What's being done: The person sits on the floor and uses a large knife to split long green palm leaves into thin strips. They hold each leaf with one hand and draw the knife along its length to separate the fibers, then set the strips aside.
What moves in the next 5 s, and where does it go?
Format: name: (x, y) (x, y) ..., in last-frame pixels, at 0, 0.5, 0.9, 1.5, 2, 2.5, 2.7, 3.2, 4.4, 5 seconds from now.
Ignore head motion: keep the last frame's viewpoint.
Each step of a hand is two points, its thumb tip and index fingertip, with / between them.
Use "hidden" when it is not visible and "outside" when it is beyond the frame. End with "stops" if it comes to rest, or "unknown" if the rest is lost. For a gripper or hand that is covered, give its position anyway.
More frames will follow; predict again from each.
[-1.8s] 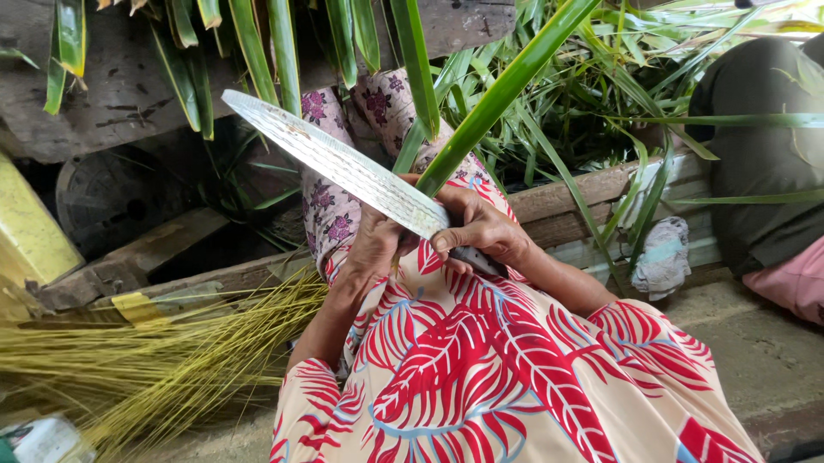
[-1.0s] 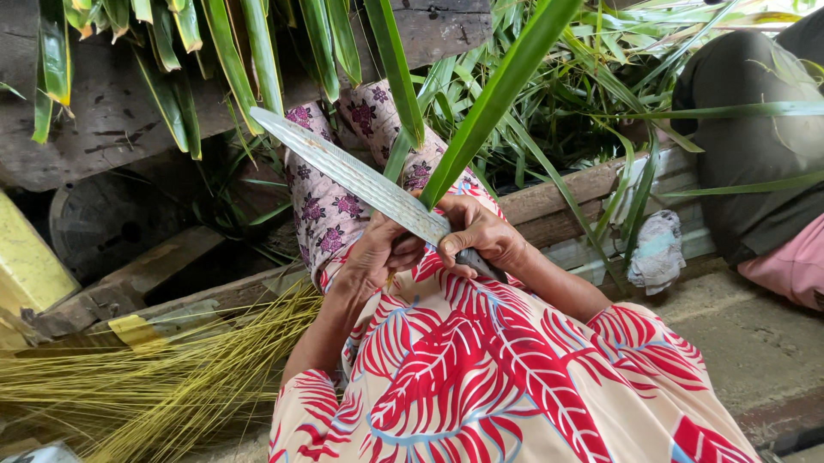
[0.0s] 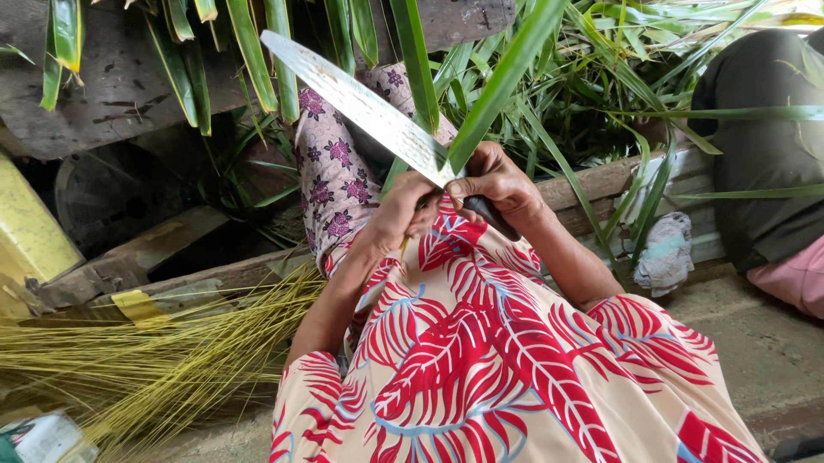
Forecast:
large knife with dark handle: (393, 134) (392, 137) (395, 105) (492, 58) (494, 46) (516, 48) (546, 55) (596, 68) (479, 106) (475, 102)
long palm leaflet with yellow midrib: (505, 80) (507, 83) (495, 85) (517, 82) (504, 64) (512, 85) (479, 98) (471, 99) (518, 93) (512, 91)
left hand: (436, 181)/(432, 199) (431, 185)/(424, 204) (426, 191)/(422, 212) (433, 154)/(405, 107) (425, 112)/(418, 114) (387, 133)/(378, 144) (334, 135)/(330, 136) (282, 132)/(268, 142) (461, 132)/(459, 134) (457, 143)/(456, 143)
right hand: (446, 194)/(444, 174) (445, 193)/(443, 175) (452, 171)/(451, 148) (488, 108)/(499, 102) (484, 87)/(504, 85) (509, 94)/(521, 94) (535, 90)/(546, 93) (582, 90)/(588, 91) (499, 162)/(493, 137) (483, 145)/(479, 117)

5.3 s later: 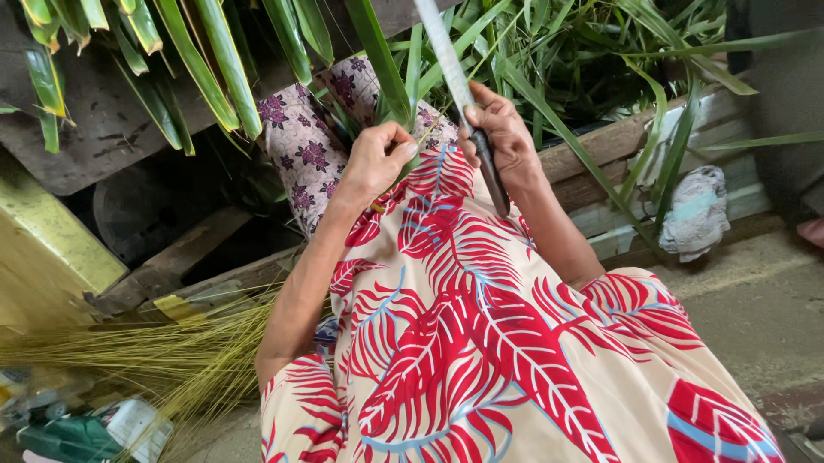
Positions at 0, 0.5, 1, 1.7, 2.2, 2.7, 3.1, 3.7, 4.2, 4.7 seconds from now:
large knife with dark handle: (451, 69) (484, 53) (533, 31) (403, 96) (428, 88) (463, 69) (481, 59) (519, 42) (423, 99) (410, 101)
long palm leaflet with yellow midrib: (479, 67) (459, 94) (443, 109) (475, 70) (472, 69) (457, 95) (450, 104) (439, 117) (474, 77) (472, 76)
left hand: (414, 148)/(416, 148) (367, 196)/(368, 199) (303, 239)/(309, 235) (414, 141)/(409, 135) (411, 148)/(409, 141) (388, 176)/(384, 170) (363, 204)/(362, 196) (305, 246)/(306, 243) (388, 177)/(390, 176) (396, 169)/(398, 166)
right hand: (463, 114)/(462, 87) (485, 84)/(490, 57) (530, 51)/(534, 34) (424, 137)/(414, 119) (438, 118)/(436, 111) (462, 93)/(460, 87) (476, 80)/(467, 70) (518, 48)/(509, 43) (440, 129)/(434, 114) (431, 138)/(423, 129)

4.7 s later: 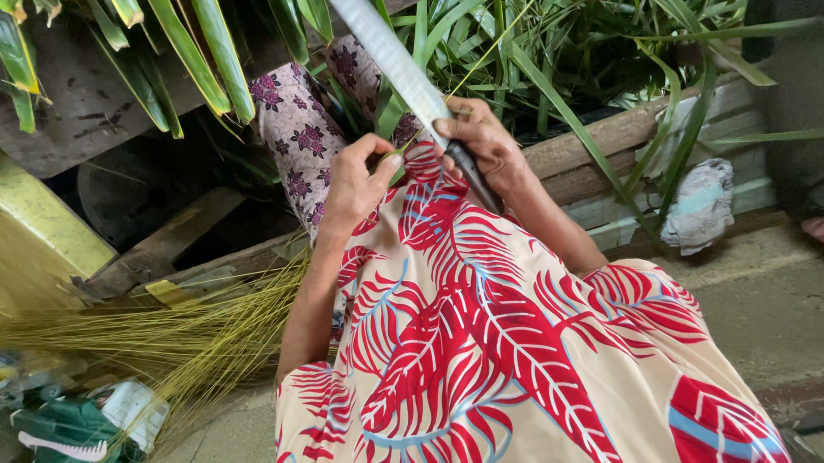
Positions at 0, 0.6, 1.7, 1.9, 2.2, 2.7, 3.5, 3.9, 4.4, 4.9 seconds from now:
large knife with dark handle: (412, 87) (462, 66) (527, 30) (522, 30) (568, 21) (589, 24) (442, 72) (458, 66) (460, 47) (473, 44)
long palm leaflet with yellow midrib: (479, 62) (455, 102) (411, 141) (404, 148) (384, 166) (65, 316) (299, 210) (286, 245) (294, 256) (294, 259)
left hand: (396, 159)/(398, 156) (344, 214)/(344, 212) (262, 276)/(264, 275) (253, 280)/(254, 282) (221, 303)/(227, 302) (137, 291)/(131, 297) (439, 162)/(431, 152) (415, 126)/(415, 126) (407, 143)/(414, 149) (399, 146)/(405, 157)
right hand: (434, 128)/(425, 118) (468, 95)/(459, 92) (526, 49)/(516, 47) (522, 51)/(511, 50) (564, 35)/(564, 32) (585, 53)/(583, 51) (452, 118)/(442, 99) (464, 115)/(464, 104) (472, 109)/(470, 97) (481, 107)/(483, 109)

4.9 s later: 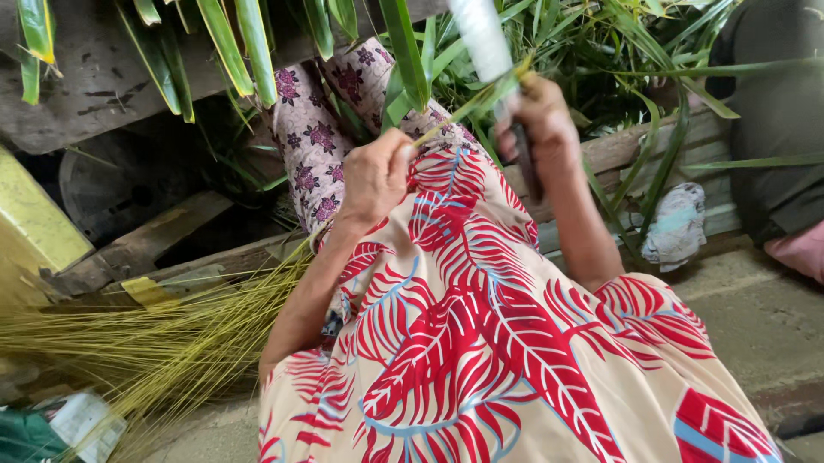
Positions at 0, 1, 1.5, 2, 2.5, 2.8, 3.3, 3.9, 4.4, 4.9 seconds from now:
large knife with dark handle: (491, 54) (482, 73) (436, 85) (513, 55) (475, 75) (416, 120) (433, 109) (523, 65) (478, 68) (480, 71)
long palm leaflet with yellow midrib: (303, 244) (425, 135) (431, 138) (414, 177) (434, 158) (420, 158) (428, 150) (398, 176) (242, 289) (237, 328)
left hand: (415, 142)/(418, 155) (420, 139)/(429, 151) (432, 144)/(439, 156) (407, 184)/(410, 202) (446, 147)/(452, 158) (442, 140)/(450, 147) (436, 140)/(447, 149) (390, 181)/(398, 194) (244, 281)/(250, 283) (270, 299)/(279, 312)
right hand: (493, 112)/(495, 114) (500, 120)/(497, 115) (467, 140)/(447, 118) (523, 97)/(505, 86) (492, 120)/(484, 114) (463, 169)/(465, 171) (478, 158)/(465, 133) (515, 90)/(515, 76) (475, 89)/(479, 82) (475, 96)/(479, 82)

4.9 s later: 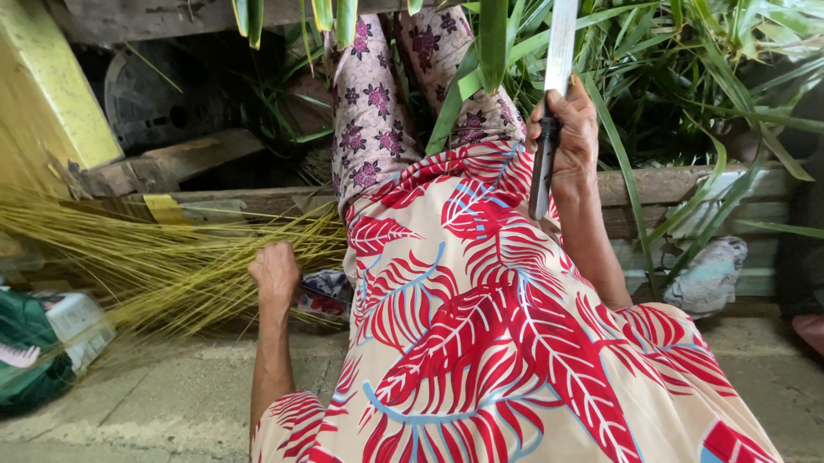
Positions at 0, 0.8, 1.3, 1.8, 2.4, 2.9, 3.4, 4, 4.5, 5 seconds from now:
large knife with dark handle: (559, 64) (568, 74) (572, 78) (572, 76) (558, 84) (621, 92) (471, 57) (448, 64) (425, 88) (421, 58)
long green palm leaflet: (493, 32) (507, 9) (512, 19) (527, 17) (516, 12) (526, 20) (542, 21) (546, 17) (540, 13) (550, 13)
left hand: (282, 249)/(288, 264) (489, 71)/(495, 33) (495, 46)/(492, 39) (539, 45)/(502, 25) (534, 67)/(499, 36) (492, 54)/(525, 64) (504, 93)/(514, 99) (508, 105)/(510, 113) (491, 109)/(481, 126) (503, 108)/(499, 129)
right hand: (547, 90)/(553, 77) (555, 108)/(565, 94) (562, 114)/(570, 99) (561, 111)/(567, 96) (549, 131)/(547, 130) (594, 144)/(574, 133) (524, 131)/(535, 79) (519, 134)/(520, 85) (510, 134)/(508, 86) (513, 115)/(506, 69)

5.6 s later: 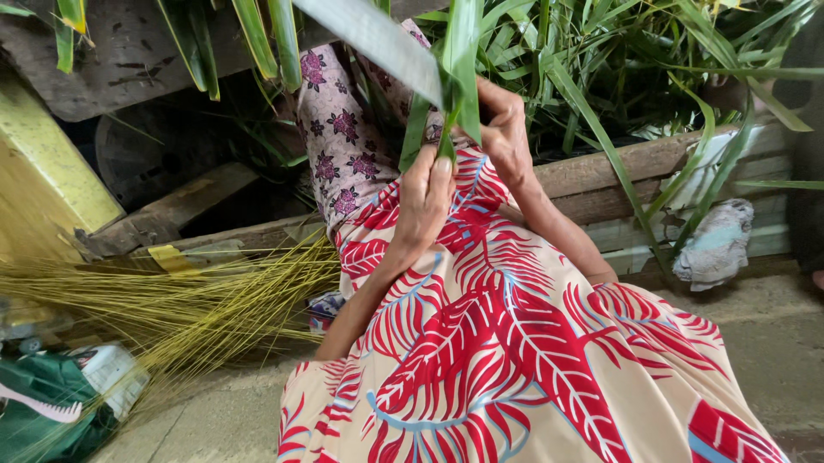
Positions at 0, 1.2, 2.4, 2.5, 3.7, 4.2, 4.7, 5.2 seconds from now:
large knife with dark handle: (393, 51) (539, 15) (593, 40) (597, 37) (413, 69) (413, 64) (436, 42) (416, 70)
long green palm leaflet: (462, 45) (436, 107) hidden hidden (517, 14) (506, 21) (504, 18) (500, 29)
left hand: (445, 161)/(452, 176) (332, 298)/(333, 300) unknown
right hand: (451, 119)/(443, 92) outside (594, 34)/(580, 54) (596, 35)/(583, 52) (441, 155)/(446, 98) (441, 142)/(448, 88) (454, 127)/(465, 78) (446, 153)/(443, 105)

